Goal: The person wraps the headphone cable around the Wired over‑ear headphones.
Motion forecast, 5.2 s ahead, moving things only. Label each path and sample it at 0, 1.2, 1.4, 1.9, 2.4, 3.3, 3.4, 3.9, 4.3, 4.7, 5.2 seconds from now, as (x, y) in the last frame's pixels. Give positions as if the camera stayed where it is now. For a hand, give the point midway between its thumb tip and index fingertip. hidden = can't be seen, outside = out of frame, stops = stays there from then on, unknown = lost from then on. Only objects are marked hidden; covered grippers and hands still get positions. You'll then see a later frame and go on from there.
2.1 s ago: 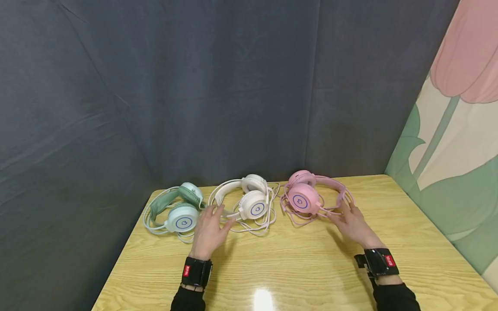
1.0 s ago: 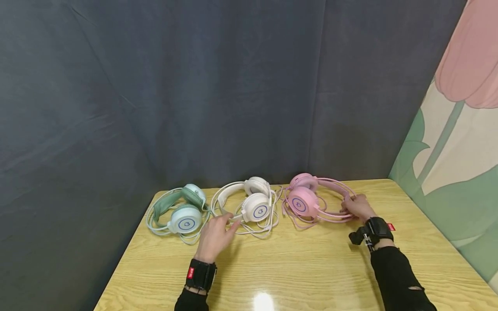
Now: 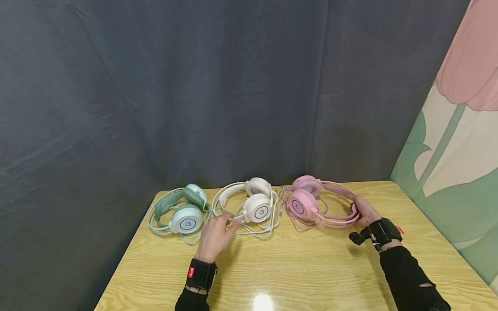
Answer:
pink wired over-ear headphones: hidden (320, 207) (320, 203) (317, 195) (303, 197) (296, 197) (296, 197) (298, 194) (307, 195) (314, 192) (324, 193)
left hand: (243, 219) (249, 221) (257, 220) (281, 212) (285, 206) (293, 224) (295, 225) (294, 223) (300, 224) (307, 219) (303, 203)

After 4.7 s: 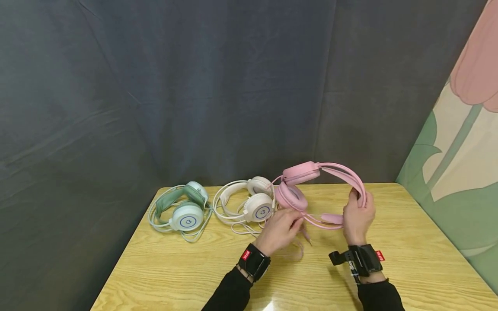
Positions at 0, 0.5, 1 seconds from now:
pink wired over-ear headphones: (316, 194) (326, 195) (336, 196)
left hand: (309, 221) (304, 205) (296, 180)
right hand: (360, 193) (367, 194) (379, 194)

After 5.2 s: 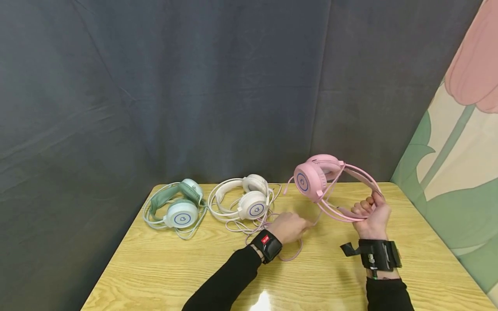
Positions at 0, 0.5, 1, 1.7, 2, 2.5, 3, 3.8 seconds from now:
pink wired over-ear headphones: (331, 185) (333, 190) (333, 194) (332, 194) (327, 196) (330, 198) (322, 201) (324, 210)
left hand: (314, 229) (310, 226) (307, 226) (300, 228) (305, 219) (298, 203) (303, 190) (302, 173)
right hand: (379, 197) (381, 197) (374, 195) (372, 194) (369, 194) (369, 194) (364, 195) (367, 201)

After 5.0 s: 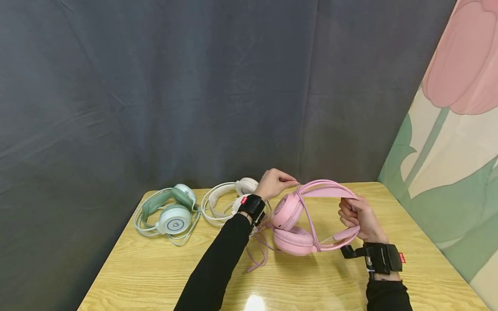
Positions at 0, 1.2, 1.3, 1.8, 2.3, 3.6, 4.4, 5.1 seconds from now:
pink wired over-ear headphones: (311, 219) (334, 184) (335, 183) (331, 181) (331, 184) (329, 188) (323, 202) (315, 216)
left hand: (302, 183) (295, 202) (298, 207) (314, 226) (318, 222) (304, 197) (286, 184) (294, 178)
right hand: (355, 203) (377, 194) (379, 197) (376, 198) (377, 198) (367, 195) (359, 195) (352, 201)

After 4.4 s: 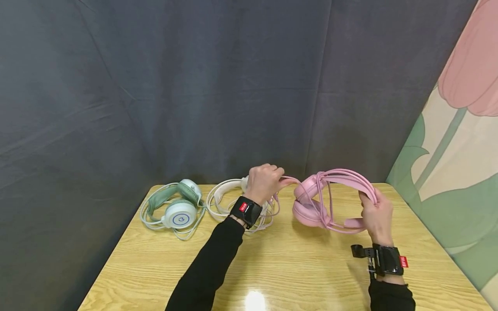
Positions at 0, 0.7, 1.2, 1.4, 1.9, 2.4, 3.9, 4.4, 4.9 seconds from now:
pink wired over-ear headphones: (330, 202) (321, 216) (319, 220) (315, 222) (315, 220) (322, 214) (332, 182) hidden hidden
left hand: (293, 183) (301, 177) (294, 168) (297, 174) (302, 189) (297, 189) (311, 225) (309, 225) (314, 226)
right hand: (367, 196) (360, 202) (357, 206) (355, 207) (364, 206) (373, 200) (375, 200) unknown

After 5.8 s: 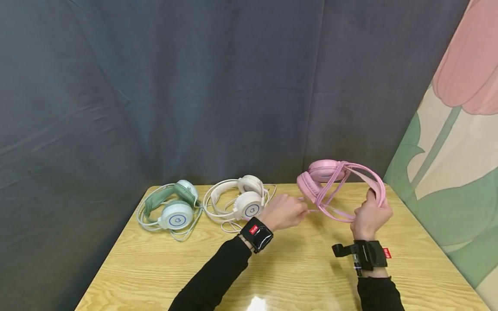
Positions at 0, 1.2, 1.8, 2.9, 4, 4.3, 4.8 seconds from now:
pink wired over-ear headphones: (336, 187) (314, 203) (314, 211) (313, 219) (311, 222) (308, 224) (317, 214)
left hand: (307, 213) (295, 189) (293, 185) (292, 180) (292, 176) (295, 179) (299, 186)
right hand: (375, 192) (349, 194) (349, 197) (352, 205) (357, 207) (353, 207) (362, 196)

